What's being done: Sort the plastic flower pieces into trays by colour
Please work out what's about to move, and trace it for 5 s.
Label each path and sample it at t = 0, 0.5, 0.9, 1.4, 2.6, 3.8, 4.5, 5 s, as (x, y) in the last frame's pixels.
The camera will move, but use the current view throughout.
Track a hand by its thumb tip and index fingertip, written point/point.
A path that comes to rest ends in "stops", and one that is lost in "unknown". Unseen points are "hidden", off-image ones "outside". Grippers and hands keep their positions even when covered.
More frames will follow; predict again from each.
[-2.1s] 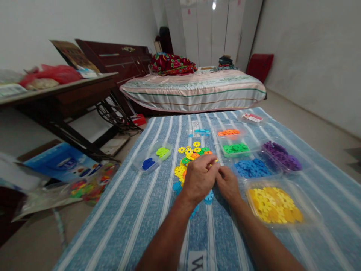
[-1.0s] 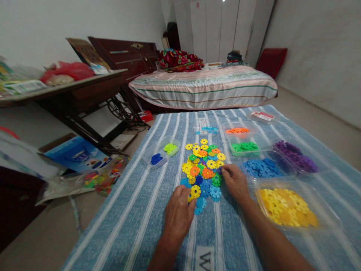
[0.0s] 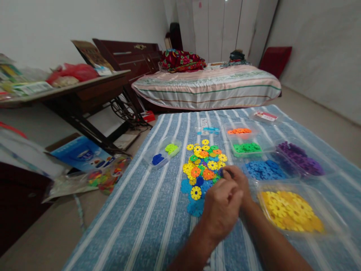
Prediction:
yellow flower piece: (196, 193) (195, 191) (197, 185) hidden hidden hidden hidden hidden
light blue flower piece: (200, 204) (200, 204) (200, 204) hidden hidden (199, 204) (196, 171) hidden
left hand: (237, 194)/(240, 195) (197, 195)/(197, 191) (196, 186)/(199, 192) (215, 191)/(216, 188) (234, 161)/(234, 157) (202, 206)/(201, 209) (197, 169)/(195, 175) unknown

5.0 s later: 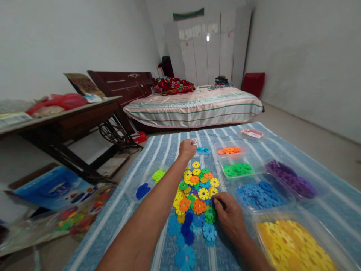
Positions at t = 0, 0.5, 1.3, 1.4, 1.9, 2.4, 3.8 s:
right hand: (217, 200)/(213, 201) (217, 199)/(213, 200) (217, 199)/(213, 200) (217, 199)/(213, 200) (217, 199)/(212, 200) (217, 199)/(212, 200) (213, 192)/(212, 189)

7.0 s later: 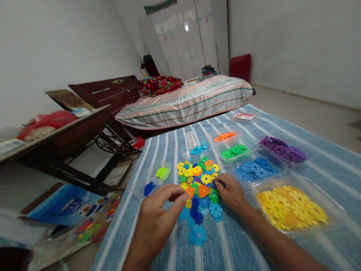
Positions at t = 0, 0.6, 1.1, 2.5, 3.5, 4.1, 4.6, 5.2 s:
orange flower piece: (190, 192) (188, 190) (213, 136) hidden hidden hidden hidden hidden
orange flower piece: (203, 190) (203, 190) (203, 190) (204, 165) hidden hidden hidden hidden
left hand: (183, 197)/(183, 197) (187, 190)/(185, 194) (212, 136)/(211, 137) (206, 160)/(202, 164) (206, 179)/(204, 175) (202, 172)/(199, 175) (245, 179)/(244, 178) (194, 209)/(194, 208)

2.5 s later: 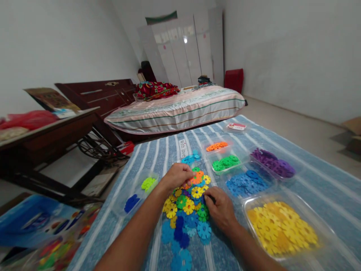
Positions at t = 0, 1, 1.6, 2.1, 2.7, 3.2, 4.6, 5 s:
yellow flower piece: (197, 193) (197, 198) (191, 188) hidden hidden hidden hidden hidden
dark blue flower piece: (180, 222) (180, 222) (180, 222) (180, 223) (181, 224) (176, 226) (137, 203) hidden
left hand: (197, 174)/(192, 178) (197, 193)/(195, 189) (192, 187)/(188, 190) (237, 199)/(236, 197) (181, 230)/(181, 229) (182, 228)/(183, 228) (135, 202)/(136, 205) (177, 235)/(174, 239)

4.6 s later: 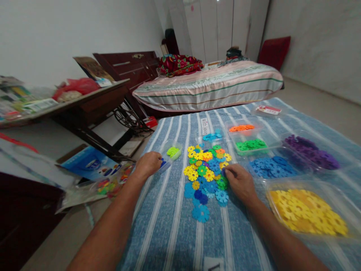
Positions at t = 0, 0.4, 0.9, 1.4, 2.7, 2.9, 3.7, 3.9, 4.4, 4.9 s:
dark blue flower piece: (199, 194) (199, 194) (201, 196) (184, 179) hidden hidden hidden hidden hidden hidden
light blue flower piece: (190, 193) (190, 193) (190, 193) (190, 193) (188, 191) (188, 191) (199, 144) (203, 133) hidden hidden
left hand: (161, 161)/(162, 163) (195, 190)/(192, 193) (203, 202)/(200, 199) (184, 179)/(185, 183) (187, 197)/(189, 193) (187, 197)/(189, 194) (200, 147)/(194, 147) (203, 130)/(199, 132) (185, 182)/(185, 185) (186, 193)/(184, 192)

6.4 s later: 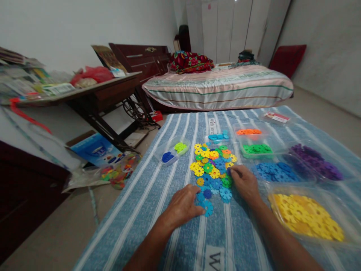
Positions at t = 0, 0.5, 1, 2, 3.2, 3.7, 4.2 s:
light blue flower piece: (202, 206) (202, 200) (200, 199) (213, 133) hidden hidden hidden
light blue flower piece: (207, 209) (207, 209) (207, 209) (207, 209) (208, 207) (209, 179) (216, 135)
left hand: (203, 210)/(201, 196) (202, 206)/(202, 198) (198, 206)/(197, 201) (212, 130)/(211, 127) (206, 209)/(203, 206) (210, 178)/(205, 177) (214, 137)/(213, 135)

